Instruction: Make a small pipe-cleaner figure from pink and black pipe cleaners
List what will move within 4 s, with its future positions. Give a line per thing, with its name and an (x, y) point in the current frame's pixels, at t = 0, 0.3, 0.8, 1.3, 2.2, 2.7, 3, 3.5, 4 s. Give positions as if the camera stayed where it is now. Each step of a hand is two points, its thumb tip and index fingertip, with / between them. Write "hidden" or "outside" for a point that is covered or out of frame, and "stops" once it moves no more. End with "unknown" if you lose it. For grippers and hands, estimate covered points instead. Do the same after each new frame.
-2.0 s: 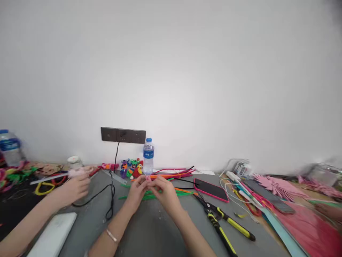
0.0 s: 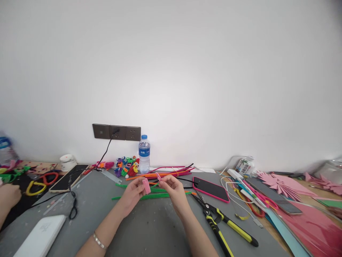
short pink pipe-cleaner piece: (159, 177) (158, 177) (156, 182) (160, 179) (154, 185) (156, 186) (155, 187) (153, 190) (152, 189)
left hand: (145, 184)/(146, 180) (145, 184)/(146, 180) (146, 184)/(147, 180) (147, 184)/(147, 181) (147, 185)/(147, 184) (150, 186)/(149, 186) (150, 187)/(149, 187) stops
right hand: (160, 181)/(163, 183) (160, 182)/(160, 179) (158, 182)/(159, 184) (162, 180)/(164, 182) (154, 187)/(155, 190) (156, 186)/(157, 190) (155, 187)/(158, 191) (153, 189)/(155, 193) (153, 189)/(154, 194)

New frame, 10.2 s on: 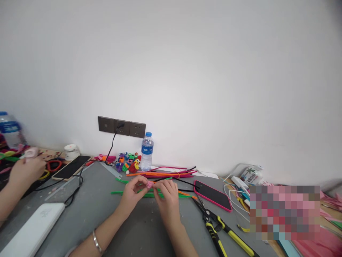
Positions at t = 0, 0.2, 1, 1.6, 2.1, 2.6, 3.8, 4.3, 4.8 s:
small folded pink pipe-cleaner body: (150, 185) (150, 185) (152, 184) (158, 191) (152, 207) (153, 210) stops
long pink pipe cleaner: hidden hidden hidden hidden hidden hidden (155, 164) (155, 161) (145, 148)
left hand: (149, 187)/(146, 186) (150, 187)/(147, 184) (149, 186)/(147, 182) (142, 180)/(142, 179) (135, 176)/(142, 172) (141, 178)/(140, 176) (131, 174)/(133, 161) (133, 175)/(137, 163) (123, 171)/(117, 156)
right hand: (156, 186)/(153, 189) (156, 186)/(153, 189) (155, 191)/(155, 181) (161, 191)/(160, 189) (157, 207)/(155, 205) (158, 197)/(160, 190) (168, 181)/(175, 168) (170, 182)/(169, 174) (171, 182)/(173, 172)

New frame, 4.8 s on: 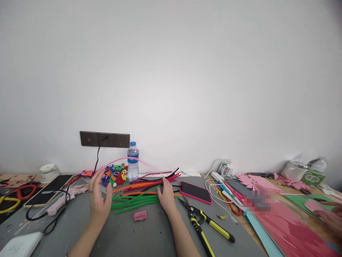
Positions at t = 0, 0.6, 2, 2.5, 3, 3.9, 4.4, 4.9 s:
long pink pipe cleaner: (130, 158) (157, 182) (141, 220) (143, 234) (146, 250) (151, 234) (153, 223) (142, 199)
left hand: (109, 184)/(103, 170) (132, 196)/(140, 192) (137, 194)/(138, 200) (144, 201)/(141, 210) (141, 199)/(139, 203) (139, 198)/(137, 203) (139, 198)/(139, 200) (135, 193)/(134, 197)
right hand: (160, 189)/(161, 178) (161, 180)/(156, 175) (154, 184)/(146, 191) (142, 195)/(139, 203) (136, 203)/(135, 220) (138, 204)/(144, 219) (139, 203)/(150, 214) (143, 202)/(145, 208)

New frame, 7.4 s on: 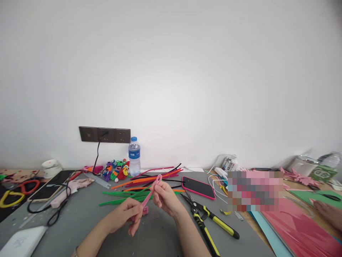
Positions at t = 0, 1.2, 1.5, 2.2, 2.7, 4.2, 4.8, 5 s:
long pink pipe cleaner: (150, 193) (147, 198) (149, 197) (145, 188) (143, 190) (137, 184) (132, 180) (134, 181)
black and yellow cutting pliers: (201, 215) (201, 215) (201, 215) (201, 215) (201, 215) (205, 219) (150, 206) (149, 207)
left hand: (145, 205)/(136, 222) (143, 205)/(137, 222) (144, 209)/(145, 217) (139, 191)/(141, 201) (137, 192)/(139, 205) (133, 188)/(137, 195) (130, 184)/(135, 187) (131, 185)/(137, 184)
right hand: (154, 186)/(151, 191) (161, 180)/(158, 187) (157, 182)/(155, 188) (155, 179)/(152, 177) (154, 181)/(155, 180) (209, 229)/(207, 211) (149, 196)/(142, 209) (149, 199)/(140, 212)

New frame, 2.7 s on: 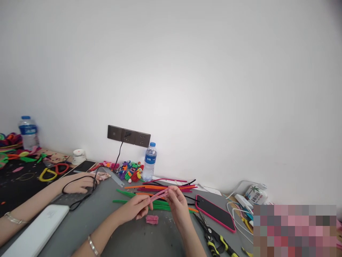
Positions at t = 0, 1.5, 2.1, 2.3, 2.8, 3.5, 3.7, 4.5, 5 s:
long pink pipe cleaner: (157, 196) (151, 188) (147, 183) (148, 184) (146, 186) (150, 189) (151, 189) (150, 187) (152, 190)
black and yellow cutting pliers: (215, 243) (222, 250) (166, 214) (165, 215) (168, 218) (169, 213) (171, 213) (199, 213) (216, 233)
left hand: (152, 197)/(151, 210) (148, 191)/(149, 199) (145, 186)/(148, 191) (146, 188)/(151, 188) (146, 188)/(150, 190) (147, 191)/(152, 193) (147, 192)/(152, 194) (147, 190)/(150, 191) (148, 194)/(147, 199)
right hand: (170, 189)/(169, 189) outside/(223, 241) (164, 203)/(155, 215) (163, 206)/(152, 218) (166, 207)/(155, 218) (166, 205)/(158, 214) (166, 203)/(160, 212) (186, 202)/(191, 208) (216, 244)/(213, 229)

